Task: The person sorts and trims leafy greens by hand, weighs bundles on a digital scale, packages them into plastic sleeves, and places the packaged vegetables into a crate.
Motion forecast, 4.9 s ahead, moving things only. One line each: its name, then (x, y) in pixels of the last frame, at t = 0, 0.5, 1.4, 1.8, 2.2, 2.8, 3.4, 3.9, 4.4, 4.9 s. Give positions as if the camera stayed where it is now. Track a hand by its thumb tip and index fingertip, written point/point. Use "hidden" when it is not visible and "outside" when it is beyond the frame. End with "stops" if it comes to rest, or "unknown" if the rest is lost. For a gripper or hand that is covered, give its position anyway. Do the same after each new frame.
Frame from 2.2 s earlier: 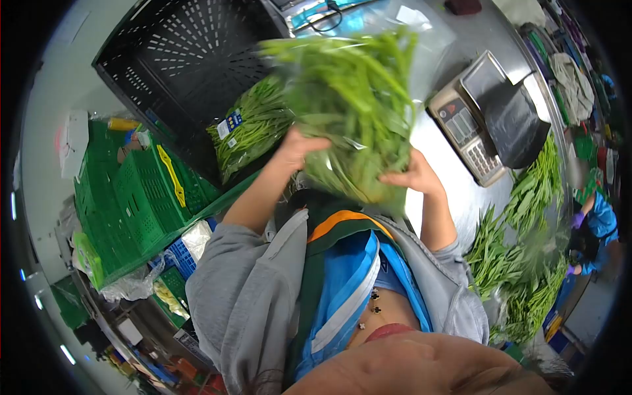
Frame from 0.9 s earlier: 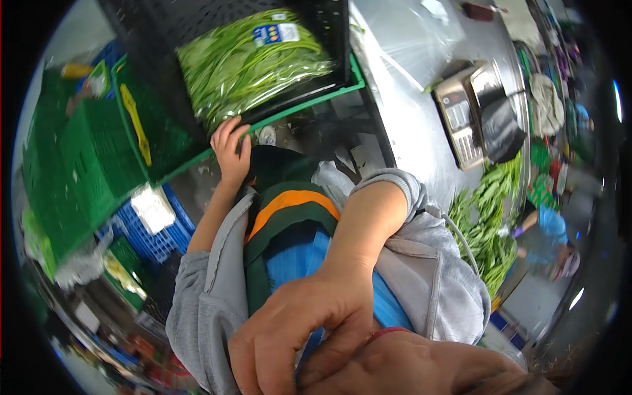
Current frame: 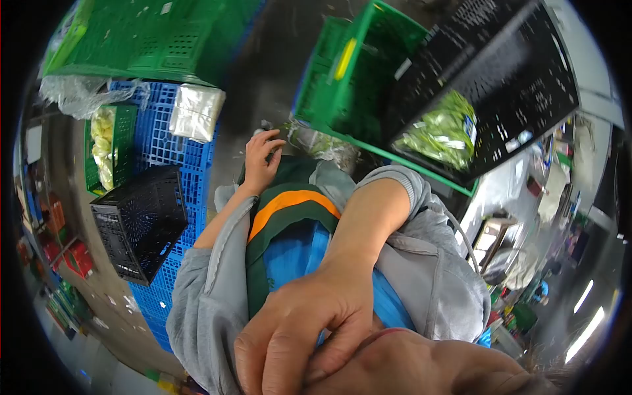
left hand: (280, 150)/(282, 142) outside unknown
right hand: (340, 385)/outside outside outside outside (376, 3)/(383, 0) outside unknown

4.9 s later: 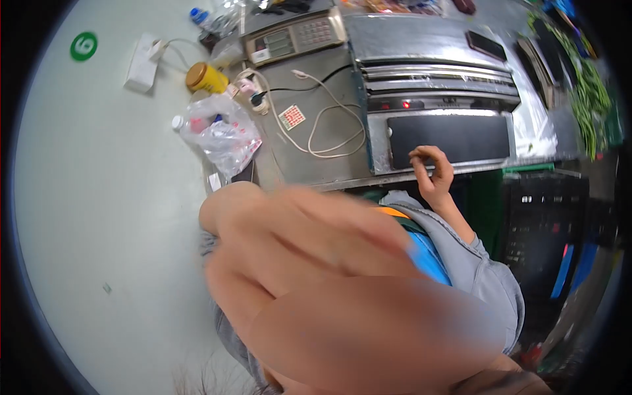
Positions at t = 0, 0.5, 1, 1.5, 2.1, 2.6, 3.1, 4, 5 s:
left hand: (302, 319)/(370, 309) (234, 394)/(255, 391) (145, 363)/(123, 350) (130, 323)/(123, 334) (136, 334)/(140, 339) (146, 304)/(150, 312) (139, 310)/(143, 323) (149, 318)/(146, 336) (333, 254)/(341, 249)
right hand: (417, 159)/(419, 150) (428, 125)/(434, 110) (378, 123)/(382, 111) (356, 134)/(361, 120) (346, 163)/(346, 153) (267, 185)/(263, 179) (334, 275)/(343, 276) (337, 279)/(337, 280) (360, 317)/(360, 319)

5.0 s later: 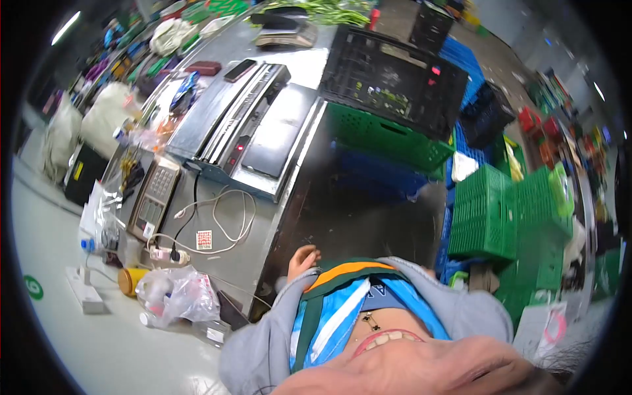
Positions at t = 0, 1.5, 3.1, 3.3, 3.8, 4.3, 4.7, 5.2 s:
left hand: (317, 255)/(317, 248) (486, 138)/(482, 139) (467, 38)/(460, 33) (460, 32)/(452, 27) (420, 18)/(419, 16) (395, 17)/(391, 15) (395, 15)/(391, 14) (355, 23)/(348, 26)
right hand: (421, 277)/(424, 278) (469, 170)/(469, 172) (432, 24)/(431, 22) (412, 15)/(414, 13) (383, 22)/(382, 20) (374, 28)/(371, 32) (376, 25)/(373, 29) (369, 13)/(368, 14)

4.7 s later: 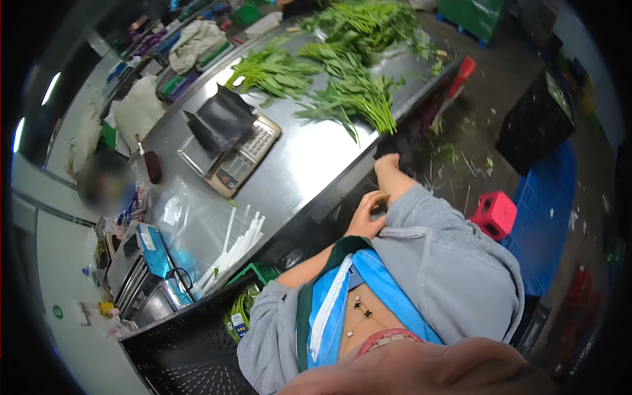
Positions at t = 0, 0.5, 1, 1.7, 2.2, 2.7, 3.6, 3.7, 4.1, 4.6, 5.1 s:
bunch of long-stemmed leafy greens: (269, 65) (269, 65) (269, 65) (269, 65) (269, 65) (252, 67) (236, 22) (249, 32) (303, 116) (309, 128) (300, 128)
left hand: (389, 216)/(387, 198) (349, 141)/(338, 141) (373, 118)/(368, 123) (289, 164)/(288, 164) (281, 166)/(278, 156) (274, 164)/(275, 154) (280, 153)/(278, 148) (279, 136)/(286, 134) (294, 118)/(314, 118) (297, 137)/(312, 141) (312, 143)/(321, 148)
right hand: (397, 155)/(388, 160) (403, 112)/(404, 110) (389, 107)/(392, 102) (314, 122)/(312, 122) (256, 72)/(255, 67) (238, 83)/(222, 76) (229, 36)/(217, 38) (241, 44)/(227, 45) (301, 121)/(283, 125) (320, 136)/(327, 121) (297, 129)/(291, 131)

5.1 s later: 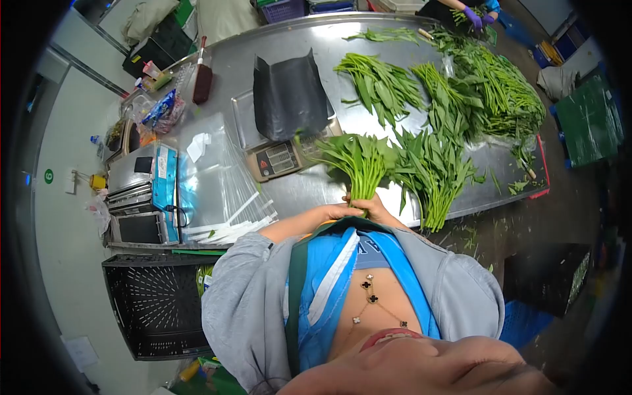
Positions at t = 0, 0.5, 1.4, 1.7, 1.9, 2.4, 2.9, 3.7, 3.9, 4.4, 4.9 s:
bunch of long-stemmed leafy greens: (363, 168) (366, 163) (370, 158) (362, 156) (359, 157) (356, 160) (350, 164) (348, 155) stops
left hand: (361, 214)/(366, 217) (364, 231)/(371, 211) (319, 187)/(318, 184) (329, 188)/(326, 181) (333, 187)/(323, 180) (331, 201)/(320, 190) (322, 200)/(318, 196) (348, 192)/(344, 187) (348, 190)/(342, 186) (346, 183)/(340, 180) (343, 182)/(339, 179)
right hand: (356, 202)/(351, 193) (358, 221)/(353, 202) (354, 222)/(354, 207) (353, 225)/(355, 211) (350, 226)/(352, 213) (348, 229)/(349, 214) (344, 232)/(347, 213) (348, 227)/(353, 210) (348, 223)/(353, 208) (349, 218)/(353, 203) (356, 215)/(357, 197)

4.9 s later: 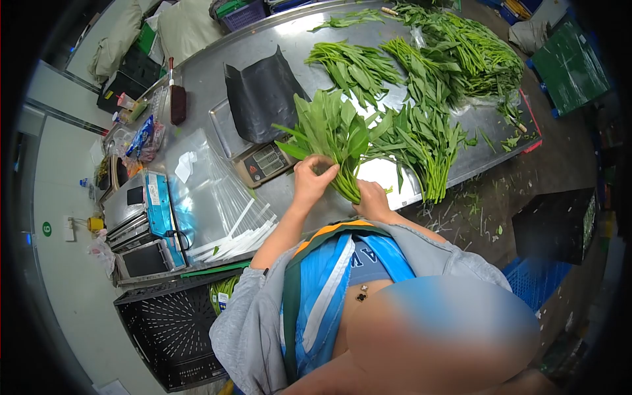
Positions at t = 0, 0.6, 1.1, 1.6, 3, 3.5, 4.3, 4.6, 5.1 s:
bunch of long-stemmed leafy greens: (336, 141) (348, 139) (373, 141) (351, 163) (334, 130) (383, 70) (253, 104) stops
curved black plastic sheet: (263, 97) (263, 97) (263, 97) (263, 97) (263, 97) (273, 94) (278, 124) (283, 121) (283, 121)
left hand: (335, 168)/(330, 166) (334, 172)/(335, 168) (356, 217)/(355, 223) (351, 188)/(357, 186) (294, 155)/(299, 146) (257, 117)/(258, 117) (263, 143)/(261, 138) (277, 120)/(269, 112) (266, 107)/(262, 91)
right hand: (355, 200)/(353, 182) (361, 199)/(363, 180) (365, 201)/(363, 181) (348, 205)/(343, 197) (364, 163)/(354, 149) (369, 48)/(367, 45) (298, 75)/(299, 64) (301, 88)/(298, 86) (276, 97)/(276, 92)

